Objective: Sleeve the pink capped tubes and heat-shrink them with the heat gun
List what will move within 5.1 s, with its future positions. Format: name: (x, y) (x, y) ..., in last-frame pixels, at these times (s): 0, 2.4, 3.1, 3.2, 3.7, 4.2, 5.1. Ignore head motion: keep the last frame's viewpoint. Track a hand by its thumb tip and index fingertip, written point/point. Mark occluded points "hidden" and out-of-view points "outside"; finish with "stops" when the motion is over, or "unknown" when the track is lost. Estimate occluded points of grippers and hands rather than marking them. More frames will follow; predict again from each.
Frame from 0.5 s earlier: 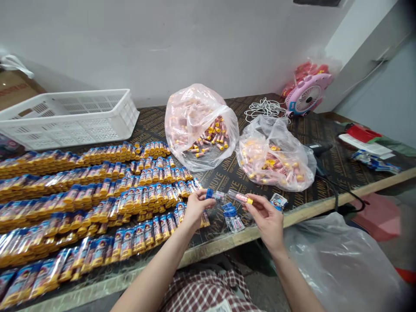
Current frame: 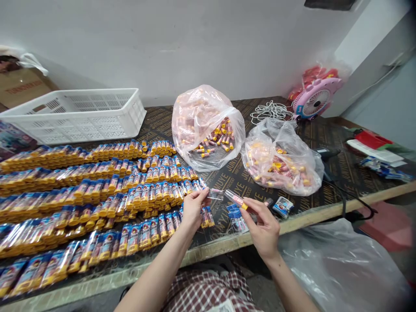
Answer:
pink capped tube with yellow base: hidden hidden (263, 205) (261, 206) (258, 195) (220, 203) (204, 209)
clear and blue shrink sleeve: hidden hidden hidden hidden hidden (191, 203) (182, 208)
left hand: (211, 189)/(209, 194) (106, 197)/(91, 204) (230, 214)/(230, 214) (229, 214)/(229, 215) (233, 217)/(234, 216) (192, 205)/(188, 203) (176, 205)/(171, 208)

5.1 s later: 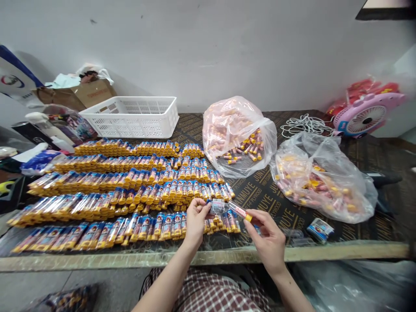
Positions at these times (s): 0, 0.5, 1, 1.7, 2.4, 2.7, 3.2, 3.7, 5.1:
pink capped tube with yellow base: (240, 211) (239, 211) (229, 217) (230, 230) (234, 231) (233, 230) hidden hidden hidden
clear and blue shrink sleeve: (216, 207) (215, 206) (215, 205) (229, 226) (232, 227) (232, 227) hidden hidden hidden
clear and blue shrink sleeve: hidden hidden hidden hidden hidden hidden (234, 209) (231, 210) (215, 202)
left hand: (212, 203)/(204, 205) (210, 202)/(207, 205) (208, 201)/(208, 207) (231, 217)/(231, 220) (236, 220)/(237, 224) (234, 219)/(236, 222) (188, 191)/(185, 195) (195, 189)/(189, 188) (215, 198)/(213, 201)
right hand: (247, 222)/(246, 213) (247, 223)/(246, 214) (238, 229)/(235, 220) (239, 241)/(231, 208) (242, 245)/(237, 209) (239, 243)/(236, 207) (243, 216)/(245, 198) (241, 221)/(240, 204) (261, 180)/(257, 173)

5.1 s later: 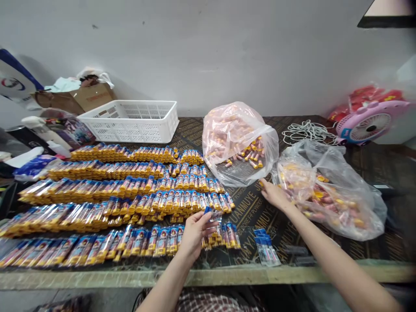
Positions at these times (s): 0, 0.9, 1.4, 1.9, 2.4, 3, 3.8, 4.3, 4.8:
clear and blue shrink sleeve: (213, 218) (212, 216) (219, 222) (231, 239) (232, 240) (230, 239) (232, 235) (224, 233) hidden
pink capped tube with yellow base: (263, 185) (224, 226) (226, 233) (234, 246) (234, 246) (232, 244) (235, 241) (225, 237) hidden
left hand: (214, 213)/(211, 215) (212, 214)/(212, 215) (224, 226)/(222, 221) (235, 238)/(235, 244) (236, 240)/(235, 247) (235, 238)/(231, 245) (235, 234)/(236, 239) (228, 229)/(229, 233) (143, 193)/(135, 201)
right hand: (262, 191)/(258, 182) (233, 241)/(228, 230) (236, 242)/(233, 225) (240, 261)/(233, 222) (238, 260)/(235, 221) (237, 258)/(233, 221) (240, 255)/(240, 216) (231, 248)/(232, 210) unknown

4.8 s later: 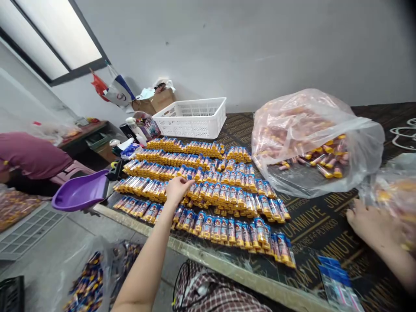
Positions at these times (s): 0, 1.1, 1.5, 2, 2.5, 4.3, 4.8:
pink capped tube with yellow base: hidden outside outside (388, 273) (344, 261) (243, 220) hidden
clear and blue shrink sleeve: hidden hidden (350, 281) (313, 234) (307, 236) (235, 218) hidden
left hand: (196, 181)/(189, 186) (330, 271)/(330, 274) (342, 278)/(341, 278) (314, 233)/(303, 232) (305, 226)/(299, 232) (240, 211)/(234, 217) (178, 205)/(171, 210)

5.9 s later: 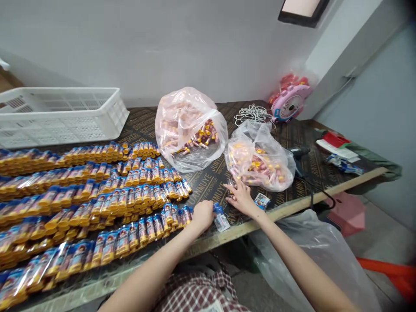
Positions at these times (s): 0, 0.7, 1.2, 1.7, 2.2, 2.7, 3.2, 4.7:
pink capped tube with yellow base: hidden (242, 202) (222, 200) (206, 207) (206, 219) (208, 223) (206, 223) hidden
clear and blue shrink sleeve: hidden (218, 209) (198, 197) (195, 200) (203, 212) (206, 218) (204, 218) hidden
pink capped tube with yellow base: hidden (226, 187) (226, 187) (226, 187) (226, 187) (226, 187) (226, 187) (213, 187)
left hand: (214, 214)/(213, 211) (215, 212)/(215, 213) (198, 195)/(196, 198) (192, 193)/(193, 197) (207, 209)/(207, 214) (209, 215)/(209, 220) (207, 216)/(207, 221) (165, 209)/(155, 202)
right hand: (229, 197)/(226, 186) (236, 201)/(239, 195) (228, 210)/(227, 200) (217, 216)/(212, 209) (214, 226)/(213, 197) (213, 234)/(210, 200) (209, 233)/(208, 200) (208, 190)/(213, 175)

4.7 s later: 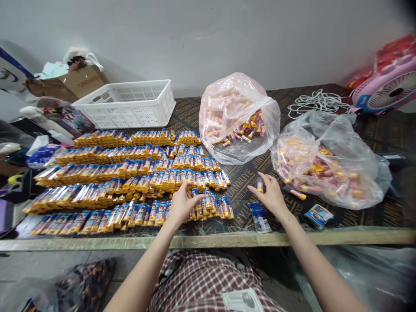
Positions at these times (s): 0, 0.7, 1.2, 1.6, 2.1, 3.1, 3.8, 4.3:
pink capped tube with yellow base: (260, 185) (280, 197) (291, 206) (283, 201) (258, 201) (251, 221) (253, 221) hidden
clear and blue shrink sleeve: hidden hidden (262, 212) (244, 194) (233, 192) (247, 215) (250, 216) hidden
left hand: (208, 196)/(198, 188) (257, 214)/(255, 210) (256, 213)/(256, 214) (246, 199)/(238, 191) (228, 185)/(226, 190) (253, 215)/(251, 216) (254, 215)/(251, 214) (187, 177)/(186, 180)
right hand: (251, 187)/(258, 172) (282, 200)/(280, 190) (288, 208)/(286, 203) (286, 212)/(284, 203) (265, 215)/(262, 205) (255, 235)/(252, 200) (256, 234)/(256, 199) unknown

